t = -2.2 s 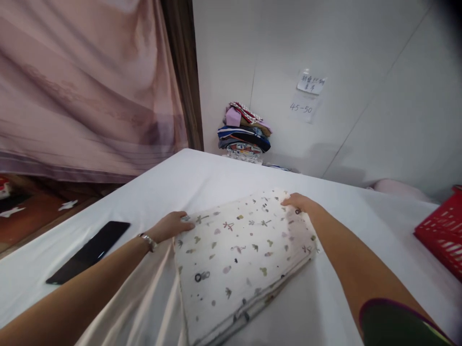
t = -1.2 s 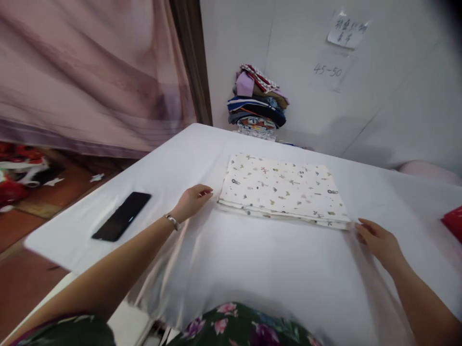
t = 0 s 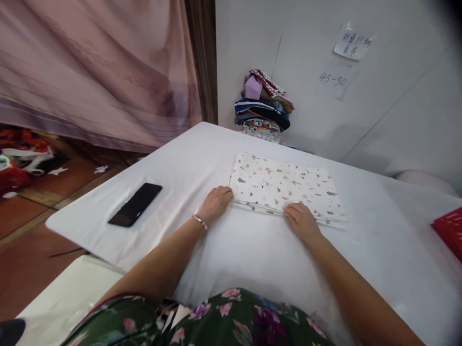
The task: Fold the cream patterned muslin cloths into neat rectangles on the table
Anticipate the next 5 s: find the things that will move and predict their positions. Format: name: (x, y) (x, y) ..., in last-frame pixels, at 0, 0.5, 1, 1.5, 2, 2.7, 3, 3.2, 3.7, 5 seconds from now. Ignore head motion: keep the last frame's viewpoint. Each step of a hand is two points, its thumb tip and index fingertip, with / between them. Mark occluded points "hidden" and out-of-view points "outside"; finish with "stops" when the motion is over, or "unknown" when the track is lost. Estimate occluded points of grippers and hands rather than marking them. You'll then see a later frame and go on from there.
left hand: (232, 198)/(234, 200) (234, 194)/(236, 195) (231, 192)/(235, 189) (233, 182)/(237, 178) (230, 196)/(234, 194) (231, 195)/(232, 198) (226, 194)/(230, 194) (224, 201)/(230, 200) (228, 201)/(231, 195) (229, 202)/(231, 196)
right hand: (287, 213)/(283, 212) (290, 211)/(283, 209) (292, 207)/(286, 205) (295, 196)/(289, 193) (288, 208)/(282, 206) (286, 213)/(281, 209) (288, 211)/(281, 206) (288, 211)/(281, 208) (320, 218)/(314, 211) (340, 220)/(345, 224)

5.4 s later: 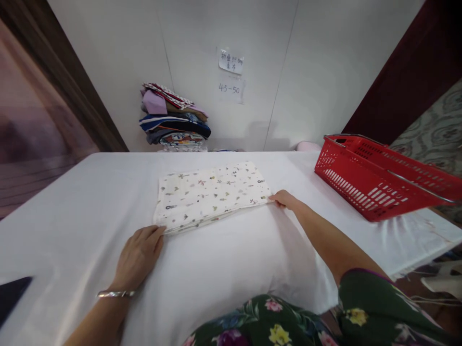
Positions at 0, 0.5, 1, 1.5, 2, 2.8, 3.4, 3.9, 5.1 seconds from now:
cream patterned muslin cloth: (212, 196) (212, 197) (214, 196) (215, 198) (220, 195) (217, 171) (226, 198) (225, 214) (225, 215)
left hand: (163, 238)/(166, 229) (154, 211)/(156, 209) (163, 228)/(166, 223) (164, 236)/(169, 228) (155, 238)/(168, 229) unknown
right hand: (269, 199)/(274, 200) (263, 176)/(265, 174) (265, 186)/(267, 184) (266, 196)/(270, 196) (267, 192)/(269, 193) (280, 140)/(281, 136) (282, 205)/(281, 202) (285, 216)/(284, 215) (264, 178)/(266, 181)

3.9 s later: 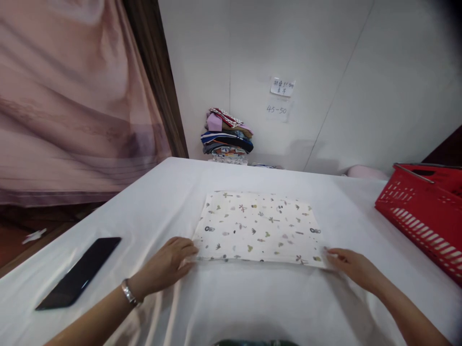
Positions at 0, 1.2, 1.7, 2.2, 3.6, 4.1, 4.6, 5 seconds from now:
left hand: (193, 255)/(201, 250) (217, 191)/(212, 197) (218, 187)/(215, 193) (213, 192)/(211, 189) (241, 256)/(243, 246) (241, 246)/(243, 238) (240, 246)/(240, 243) (237, 241)/(239, 234)
right hand: (328, 253)/(326, 250) (304, 200)/(307, 204) (299, 195)/(300, 194) (305, 199)/(306, 193) (282, 256)/(277, 244) (291, 254)/(281, 244) (292, 254)/(284, 247) (290, 257)/(282, 254)

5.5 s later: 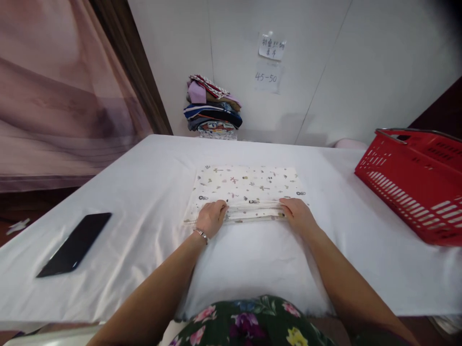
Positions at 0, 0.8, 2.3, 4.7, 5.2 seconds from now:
cream patterned muslin cloth: (248, 193) (244, 192) (246, 190) (257, 197) (256, 197)
left hand: (226, 207)/(226, 209) (226, 207)/(225, 209) (217, 207)/(222, 206) (192, 220)/(186, 226) (190, 216)/(183, 223)
right hand: (286, 207)/(278, 202) (308, 205)/(304, 199) (308, 204)/(312, 199) unknown

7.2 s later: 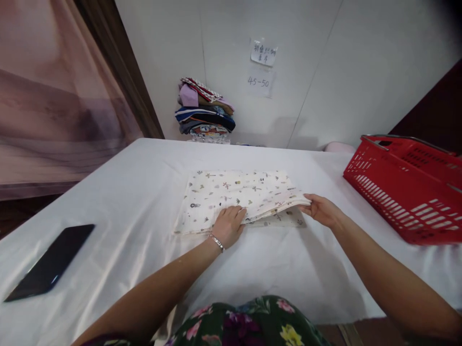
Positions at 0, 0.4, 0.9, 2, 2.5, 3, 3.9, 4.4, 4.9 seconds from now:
cream patterned muslin cloth: (242, 198) (243, 199) (246, 198) (237, 189) (237, 190) (243, 195) (242, 199) (242, 200) (237, 199)
left hand: (242, 224)/(247, 212) (230, 219)/(238, 211) (181, 225)/(193, 215) unknown
right hand: (304, 198)/(296, 196) (304, 194)/(297, 190) (303, 195)/(297, 192) (277, 124)/(275, 123) (292, 154)/(290, 150) (299, 196)/(295, 193) (298, 218)/(301, 216) (300, 218)/(304, 217) (227, 189)/(229, 176)

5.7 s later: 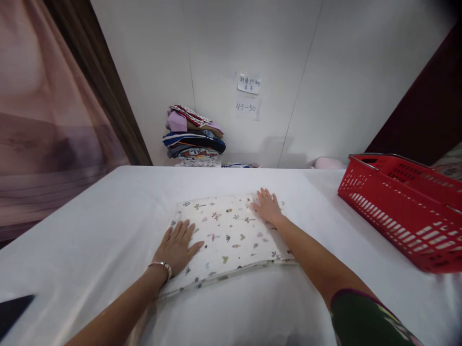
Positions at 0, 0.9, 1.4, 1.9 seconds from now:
cream patterned muslin cloth: (227, 237) (227, 237) (227, 237) (224, 252)
right hand: (253, 204)/(258, 193) (246, 209)/(248, 199) unknown

